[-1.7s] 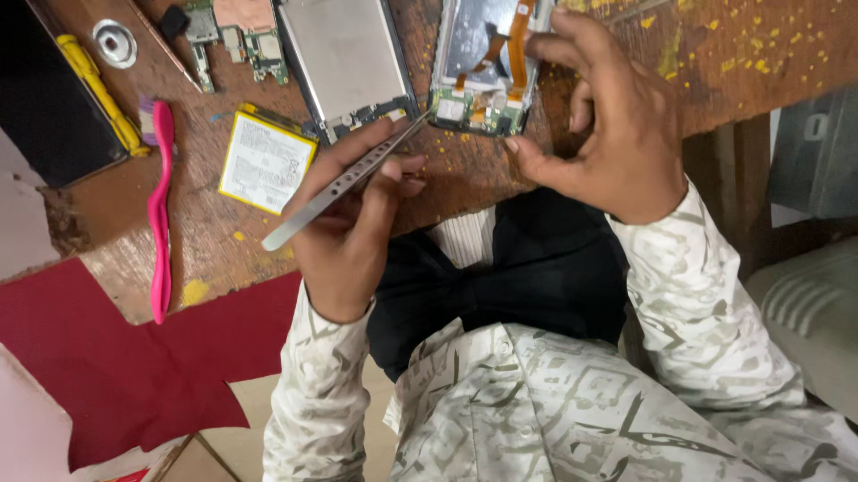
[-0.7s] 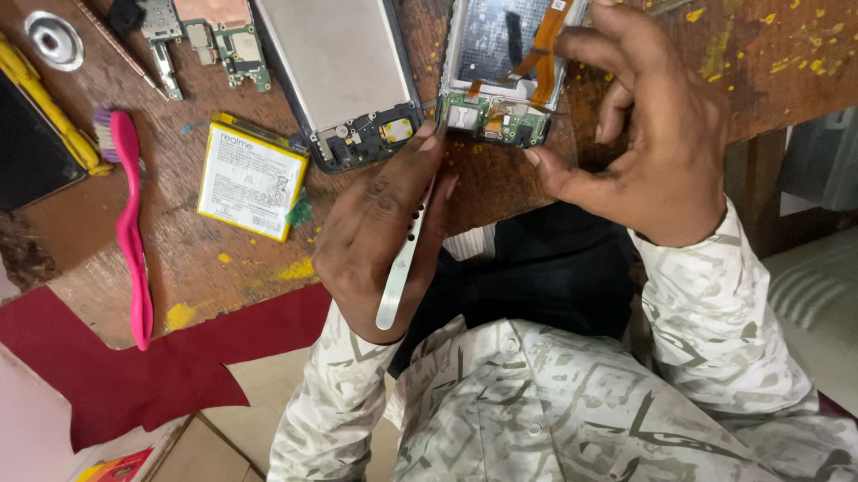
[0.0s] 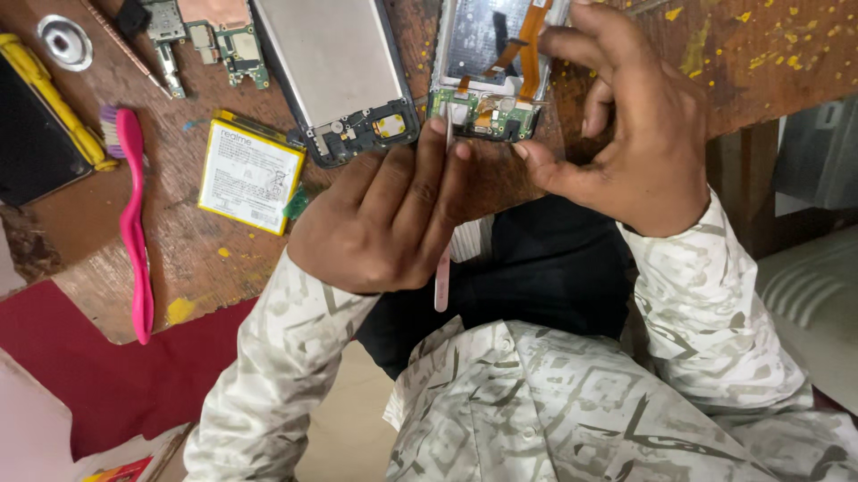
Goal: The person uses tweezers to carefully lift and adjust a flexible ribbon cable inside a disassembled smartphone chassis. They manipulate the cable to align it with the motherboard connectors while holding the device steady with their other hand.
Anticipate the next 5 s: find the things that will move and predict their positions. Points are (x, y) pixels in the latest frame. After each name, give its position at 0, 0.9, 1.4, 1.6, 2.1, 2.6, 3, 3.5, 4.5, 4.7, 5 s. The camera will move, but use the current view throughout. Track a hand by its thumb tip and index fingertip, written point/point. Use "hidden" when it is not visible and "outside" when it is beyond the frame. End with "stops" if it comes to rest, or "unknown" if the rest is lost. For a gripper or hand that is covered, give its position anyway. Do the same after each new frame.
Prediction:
left hand: (432, 182)/(448, 132) (453, 171)/(439, 167) (460, 177)/(435, 174) (462, 183)/(436, 175) (452, 162)/(434, 176) (453, 197)/(442, 165) (441, 163)/(434, 176) (451, 193)/(438, 177) (464, 202)/(437, 184) stops
right hand: (521, 143)/(586, 17) (525, 144)/(591, 28) (522, 145)/(592, 29) (520, 145)/(590, 26) (520, 167)/(559, 4) (516, 162)/(542, 11) (520, 152)/outside (516, 156)/(552, 2) (513, 159)/(554, 6) stops

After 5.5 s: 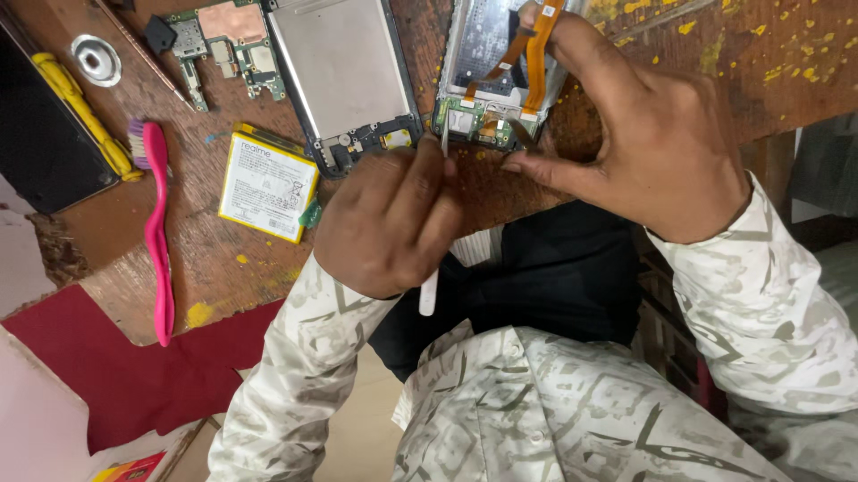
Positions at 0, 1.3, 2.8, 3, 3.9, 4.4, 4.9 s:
metal tweezers: (437, 217) (436, 228) (427, 231) (388, 244) (368, 230) (404, 242) (356, 219)
phone chassis with orange ribbon cable: (501, 64) (499, 65) (494, 69) (499, 71) (514, 75) stops
left hand: (441, 183)/(433, 181) (436, 196)/(434, 184) (434, 208)/(417, 207) (422, 204)/(395, 192) (421, 199)/(404, 187) (442, 191)/(417, 180) (427, 183)/(419, 184)
right hand: (515, 161)/(554, 12) (512, 158)/(560, 19) (511, 149)/(543, 26) (515, 153)/(537, 28) (525, 182)/(549, 49) (518, 184)/(559, 56) (522, 186)/(569, 58)

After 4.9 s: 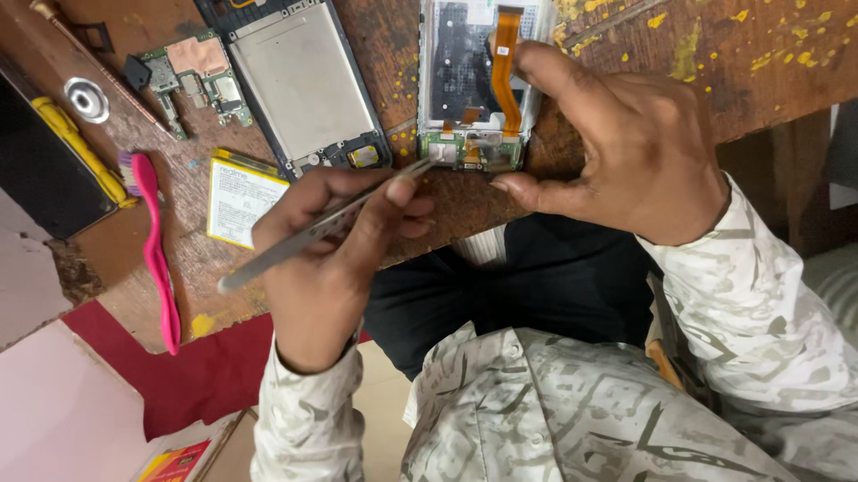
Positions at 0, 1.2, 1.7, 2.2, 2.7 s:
metal tweezers: (330, 222) (349, 226) (341, 218) (340, 218) (311, 205)
phone chassis with orange ribbon cable: (481, 72) (490, 70) (488, 71) (487, 68) (483, 52)
left hand: (396, 185)/(393, 186) (406, 179)/(386, 168) (404, 182)/(387, 170) stops

